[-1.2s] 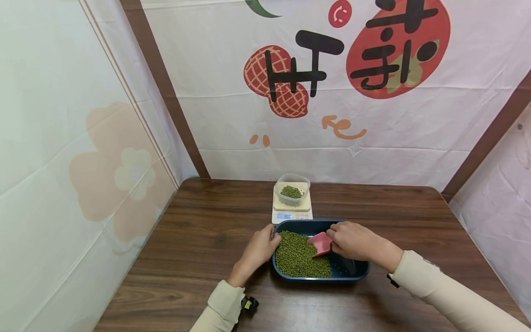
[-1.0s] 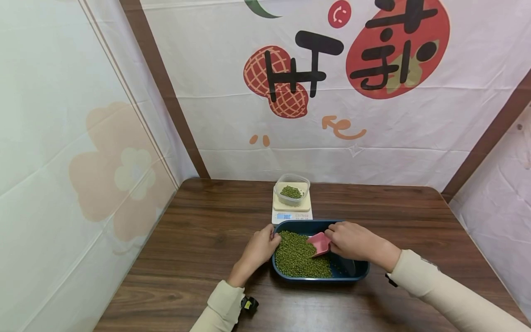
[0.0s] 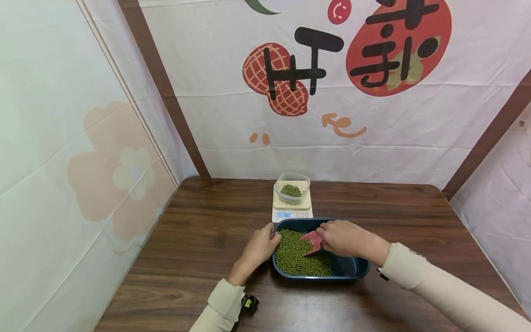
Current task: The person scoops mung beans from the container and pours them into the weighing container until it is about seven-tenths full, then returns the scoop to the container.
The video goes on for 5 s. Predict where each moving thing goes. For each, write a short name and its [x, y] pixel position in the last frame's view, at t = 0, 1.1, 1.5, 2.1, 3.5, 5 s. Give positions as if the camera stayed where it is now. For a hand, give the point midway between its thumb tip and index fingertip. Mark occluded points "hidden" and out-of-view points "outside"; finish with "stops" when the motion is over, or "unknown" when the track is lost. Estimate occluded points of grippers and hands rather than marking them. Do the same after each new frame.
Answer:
pink plastic scoop: [311, 243] [303, 244] [301, 244] [299, 245] [298, 241] [303, 224]
right hand: [311, 240] [300, 243] [298, 244] [298, 245] [305, 240] [310, 226]

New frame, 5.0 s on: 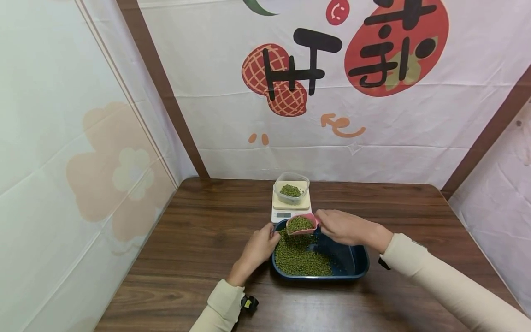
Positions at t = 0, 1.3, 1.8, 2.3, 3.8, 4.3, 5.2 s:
pink plastic scoop: [302, 224] [306, 196] [306, 190] [305, 185] [305, 180] stops
right hand: [310, 225] [310, 200] [311, 194] [308, 188] [300, 179] [309, 181] [309, 181]

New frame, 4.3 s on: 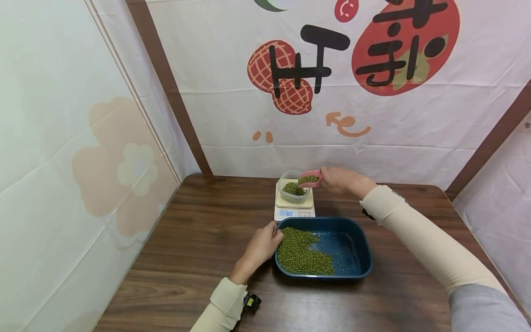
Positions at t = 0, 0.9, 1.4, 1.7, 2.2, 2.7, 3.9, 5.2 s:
pink plastic scoop: [310, 179] [311, 180] [311, 179] [311, 180] [313, 179] [325, 182] [340, 224] [349, 245]
right hand: [313, 180] [313, 180] [313, 177] [312, 176] [316, 179] [329, 185] [344, 224] [347, 241]

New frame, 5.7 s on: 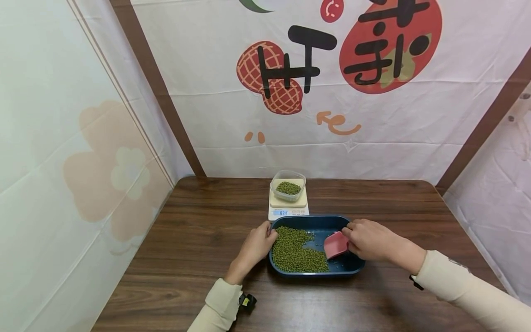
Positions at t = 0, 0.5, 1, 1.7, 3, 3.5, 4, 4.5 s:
pink plastic scoop: [336, 244] [329, 245] [326, 245] [318, 248] [307, 248] [303, 249] [296, 249] [294, 249]
right hand: [335, 240] [329, 243] [326, 243] [318, 245] [305, 245] [299, 246] [293, 248] [292, 248]

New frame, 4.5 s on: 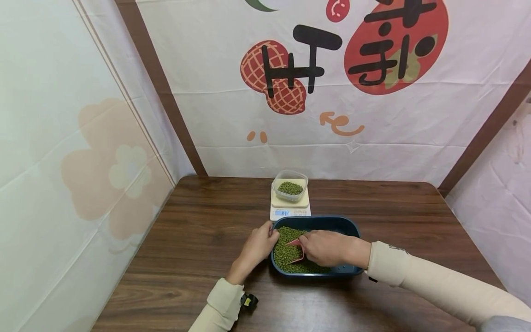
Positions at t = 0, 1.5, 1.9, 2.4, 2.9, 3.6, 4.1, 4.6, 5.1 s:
pink plastic scoop: [296, 250] [301, 250] [303, 248] [302, 245] [303, 238] [305, 224] [305, 215] [306, 209] [305, 200]
right hand: [294, 249] [300, 250] [303, 248] [307, 244] [310, 238] [311, 226] [311, 218] [310, 212] [309, 203]

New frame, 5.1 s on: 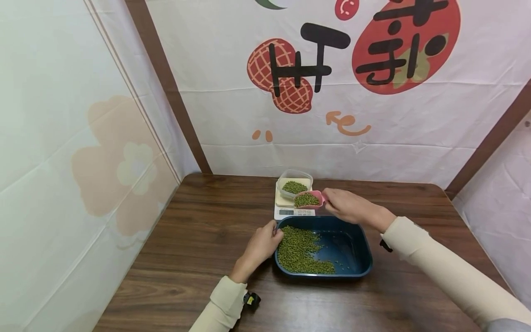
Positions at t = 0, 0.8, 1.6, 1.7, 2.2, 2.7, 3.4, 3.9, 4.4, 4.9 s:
pink plastic scoop: [309, 200] [311, 187] [311, 181] [311, 181] [311, 180] [312, 179] [312, 177] [309, 174] [308, 176] [314, 181]
right hand: [314, 203] [315, 191] [313, 185] [313, 185] [313, 183] [314, 181] [314, 176] [309, 170] [309, 173] [317, 180]

